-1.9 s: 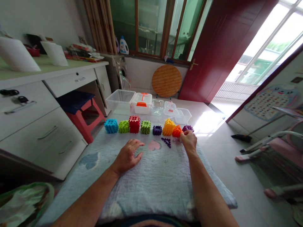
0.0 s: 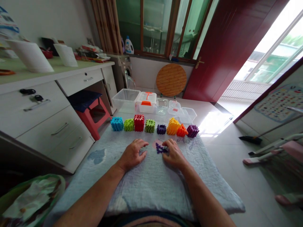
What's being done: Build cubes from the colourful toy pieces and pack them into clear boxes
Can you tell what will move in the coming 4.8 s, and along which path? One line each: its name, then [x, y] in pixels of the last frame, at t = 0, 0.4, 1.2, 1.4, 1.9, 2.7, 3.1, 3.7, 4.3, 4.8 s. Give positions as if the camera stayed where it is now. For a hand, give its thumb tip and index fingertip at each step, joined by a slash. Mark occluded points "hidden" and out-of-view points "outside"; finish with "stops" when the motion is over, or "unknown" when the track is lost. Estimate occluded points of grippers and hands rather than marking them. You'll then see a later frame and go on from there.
dark purple triangular toy piece: [160, 149] [159, 148] [163, 131] [162, 129] [162, 126] stops
small square clear box: [187, 115] [187, 115] [187, 115] [187, 115] [187, 115] [187, 115] [187, 115] [187, 115] [191, 111] [190, 128]
right hand: [167, 153]/[163, 147] [166, 152]/[166, 152] [166, 137]/[168, 138] [164, 134]/[168, 135] [162, 131]/[166, 133] [163, 132]/[165, 133] [164, 133]/[165, 132] [192, 119]/[190, 116] [193, 115]/[191, 117] [197, 140]/[193, 138]

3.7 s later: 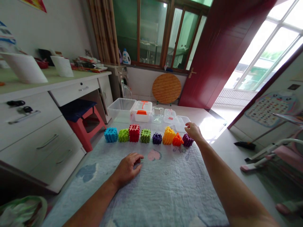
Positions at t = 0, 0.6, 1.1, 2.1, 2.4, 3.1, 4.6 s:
small square clear box: [183, 124] [186, 119] [185, 138] [154, 162] stops
left hand: [140, 165]/[144, 160] [140, 164]/[144, 161] [143, 163]/[144, 159] [141, 158]/[146, 149] stops
right hand: [187, 128]/[185, 125] [188, 124]/[186, 126] [192, 151]/[188, 149] [177, 147]/[174, 130] [176, 148]/[173, 137] [176, 146]/[172, 141] [178, 143]/[177, 137]

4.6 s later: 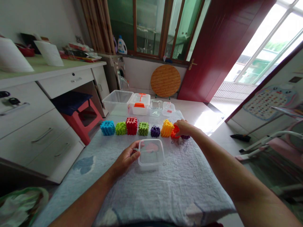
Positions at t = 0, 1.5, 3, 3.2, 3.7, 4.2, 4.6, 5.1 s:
stack of orange toy triangles: [176, 130] [146, 157] [145, 159] stops
stack of orange toy squares: [175, 136] [175, 136] [175, 142] [176, 144] [149, 153] [149, 154] [148, 155] [151, 154]
right hand: [176, 136]/[176, 130] [152, 154]/[149, 147] [176, 146]/[175, 142] [177, 150]/[173, 142] [152, 157]/[149, 150] [153, 156]/[150, 148] [150, 157]/[147, 148] [162, 147]/[162, 142]

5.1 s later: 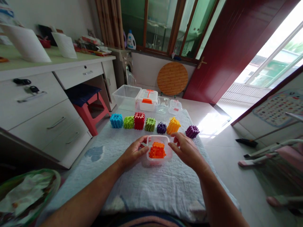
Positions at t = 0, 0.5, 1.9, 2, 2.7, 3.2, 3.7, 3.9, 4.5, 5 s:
small square clear box: [157, 151] [158, 150] [194, 112] [193, 112] [189, 118] stops
stack of orange toy triangles: [155, 154] [156, 154] [193, 112] [192, 113] [188, 119] [188, 118] hidden hidden hidden hidden
stack of orange toy squares: [158, 149] [159, 149] [193, 112] [192, 112] [188, 118] [188, 117] hidden hidden hidden [188, 117]
clear box with pink latches: [175, 108] [175, 108] [175, 108] [175, 108] [175, 108] [175, 108] [175, 108] [175, 108] [175, 107] [179, 99]
clear plastic lid: [175, 104] [175, 104] [175, 104] [175, 104] [175, 104] [175, 104] [175, 104] [175, 104] [175, 103] [180, 96]
left hand: [150, 147]/[152, 139] [147, 144]/[151, 138] [145, 141]/[145, 138] stops
right hand: [170, 143]/[170, 138] [169, 150]/[168, 143] [203, 113]/[201, 109] [202, 113]/[200, 110] [197, 118]/[195, 115] [198, 116]/[197, 115] [185, 109]/[181, 107] [179, 107]/[176, 103] [174, 105]/[176, 104] [184, 99]/[181, 95]

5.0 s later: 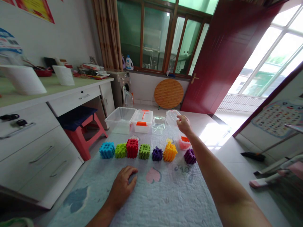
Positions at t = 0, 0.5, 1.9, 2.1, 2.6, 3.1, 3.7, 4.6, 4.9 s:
clear box with pink latches: [174, 121] [161, 170] [148, 188] stops
clear plastic lid: [174, 117] [161, 164] [148, 183] [149, 184] [149, 183] [149, 183] [149, 183] [149, 184] [147, 187]
left hand: [137, 176]/[138, 173] [131, 172]/[135, 168] [134, 177]/[138, 168] [134, 178]/[137, 168] [136, 180]/[138, 170] [135, 177]/[138, 169] stops
right hand: [179, 121]/[176, 117] [175, 165]/[168, 165] [164, 176]/[162, 173] [164, 176]/[162, 173] [164, 176]/[162, 173] [163, 175]/[161, 173] [164, 175]/[161, 173] [166, 176]/[163, 173] [156, 181]/[154, 177]

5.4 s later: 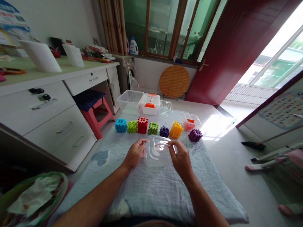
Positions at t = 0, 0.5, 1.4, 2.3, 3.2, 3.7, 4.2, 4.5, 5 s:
clear box with pink latches: [158, 156] [156, 153] [156, 153] [156, 153] [154, 156] [157, 161] [160, 161] [162, 160] [163, 160]
clear plastic lid: [159, 148] [190, 149] [190, 161] stops
stack of purple toy squares: [196, 134] [196, 134] [196, 134] [196, 134] [153, 151] [160, 156] [159, 165] [160, 166] [162, 168]
left hand: [145, 145]/[148, 142] [144, 144]/[147, 141] [146, 144]/[147, 142] [145, 145]/[147, 142] [145, 146]/[148, 142] [149, 140]/[152, 141] [152, 152]/[154, 140] [153, 151]/[155, 141] [154, 148]/[155, 141]
right hand: [170, 146]/[168, 147] [199, 150]/[195, 149] [191, 133]/[206, 128] [193, 135]/[200, 127] [153, 160]/[148, 148] [161, 164]/[152, 151] [161, 170]/[155, 163] [162, 167]/[157, 163] [164, 164]/[162, 166]

